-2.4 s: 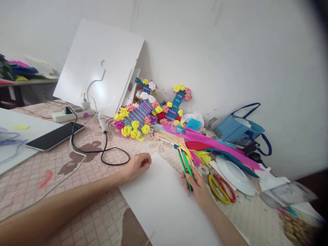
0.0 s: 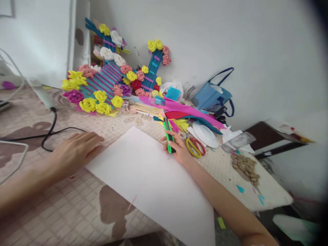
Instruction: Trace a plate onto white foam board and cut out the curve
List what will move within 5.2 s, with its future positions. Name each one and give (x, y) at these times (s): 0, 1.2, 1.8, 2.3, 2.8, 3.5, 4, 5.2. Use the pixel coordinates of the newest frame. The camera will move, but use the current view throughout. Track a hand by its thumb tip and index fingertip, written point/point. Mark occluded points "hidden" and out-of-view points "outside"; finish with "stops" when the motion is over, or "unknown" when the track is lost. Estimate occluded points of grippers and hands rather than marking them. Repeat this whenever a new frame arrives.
green utility knife: (169, 135) (153, 149) stops
yellow and red handled scissors: (195, 147) (192, 145) (187, 139) (184, 134) hidden hidden hidden (187, 125)
left hand: (105, 147)/(104, 143) (150, 191)/(161, 180) (161, 182)/(164, 171) (163, 181)/(165, 169) (163, 180)/(165, 169) (163, 180)/(165, 170) (160, 178)/(163, 174) (157, 183)/(162, 180)
right hand: (169, 142)/(167, 133) (192, 144)/(194, 141) (186, 139)/(186, 133) (184, 134)/(180, 128) (178, 134)/(170, 129) (179, 127)/(172, 123) (173, 125)/(162, 123) (152, 116)/(145, 113)

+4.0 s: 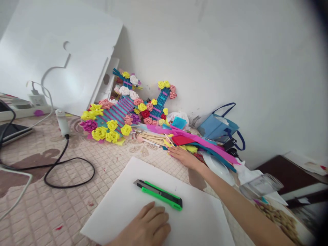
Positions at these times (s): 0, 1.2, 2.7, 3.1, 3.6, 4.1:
green utility knife: (160, 194) (160, 194) (175, 172) (176, 175) (206, 166) (208, 176)
white foam board sheet: (164, 210) (164, 210) (163, 216) (156, 212) (165, 209) (170, 210)
bunch of wooden skewers: (155, 139) (151, 133) (152, 136) stops
left hand: (166, 238)/(170, 231) outside/(168, 244) (136, 186)/(151, 182) (131, 169)/(138, 161) (133, 174)/(137, 168) outside/(172, 223)
right hand: (180, 156)/(168, 153) (158, 145)/(151, 141) (177, 166)/(176, 167) (179, 171)/(175, 161) (203, 165)/(198, 157) (204, 166)/(196, 166)

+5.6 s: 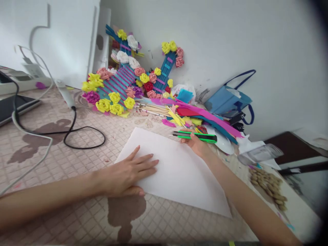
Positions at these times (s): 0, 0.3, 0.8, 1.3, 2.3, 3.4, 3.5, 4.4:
green utility knife: (196, 137) (173, 130) (168, 134) (151, 129) (147, 129) (146, 128) (147, 128) (143, 129)
white foam board sheet: (172, 171) (170, 171) (161, 176) (158, 174) (157, 170) stops
left hand: (144, 196)/(160, 172) (144, 192)/(160, 167) (141, 195)/(156, 178) stops
right hand: (191, 134)/(183, 132) (166, 129)/(161, 127) (162, 134)/(157, 132) (148, 133)/(139, 130) (146, 130)/(135, 132) (148, 124)/(139, 130) (148, 128)/(139, 130) (137, 141)/(128, 140)

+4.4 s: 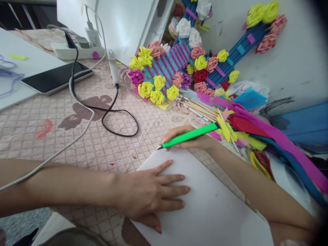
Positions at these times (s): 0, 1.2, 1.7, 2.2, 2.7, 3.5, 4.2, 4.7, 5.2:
green utility knife: (189, 136) (189, 135) (196, 133) (189, 137) (186, 136) (185, 135) (184, 133) (185, 133) (188, 133)
left hand: (163, 226)/(186, 207) (159, 222)/(186, 211) (160, 234)/(188, 209) (160, 232)/(187, 208) (161, 230)/(188, 208) (160, 230)/(187, 207) (160, 224)/(188, 207) (160, 217)/(188, 207) (161, 228)/(191, 208)
right hand: (176, 149)/(165, 143) (175, 147)/(166, 137) (180, 144)/(170, 135) (175, 151)/(163, 143) (174, 151)/(161, 144) (174, 149)/(161, 144) (175, 147)/(162, 142) (176, 147)/(163, 142) (180, 146)/(167, 141)

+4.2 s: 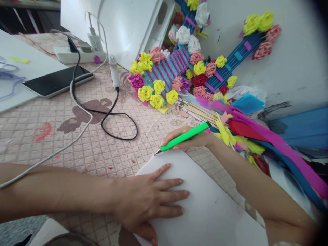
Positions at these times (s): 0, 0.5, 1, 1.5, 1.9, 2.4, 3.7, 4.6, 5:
green utility knife: (183, 137) (185, 137) (187, 137) (189, 137) (190, 138) (195, 139) (212, 151) (223, 164) (230, 173)
left hand: (158, 231)/(187, 214) (158, 224)/(187, 214) (159, 235)/(190, 214) (159, 232)/(190, 214) (159, 229)/(189, 214) (160, 233)/(190, 215) (155, 243)/(188, 216) (156, 238)/(187, 217) (157, 236)/(188, 218)
right hand: (174, 151)/(161, 146) (175, 151)/(163, 146) (179, 150)/(167, 145) (180, 151)/(168, 144) (182, 151)/(169, 144) (185, 151)/(173, 143) (195, 155)/(187, 147) (204, 163)/(197, 153) (208, 168)/(201, 158)

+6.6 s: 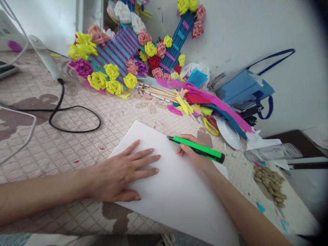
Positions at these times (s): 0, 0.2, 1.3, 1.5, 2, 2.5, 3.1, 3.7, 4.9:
green utility knife: (197, 148) (197, 149) (203, 159) (204, 161) (207, 169) (207, 168) (206, 170) (208, 173) (211, 187)
left hand: (138, 197)/(160, 173) (138, 197)/(160, 174) (139, 195)/(159, 174) (139, 196)/(160, 174) (139, 196)/(160, 175) (164, 187)/(170, 163) (173, 177)/(172, 152) stops
right hand: (181, 144)/(177, 137) (181, 145)/(177, 137) (186, 151)/(182, 143) (186, 152)/(183, 145) (189, 157)/(186, 150) (190, 157)/(185, 149) (190, 159)/(186, 150) (190, 160)/(186, 152) (191, 169)/(188, 159)

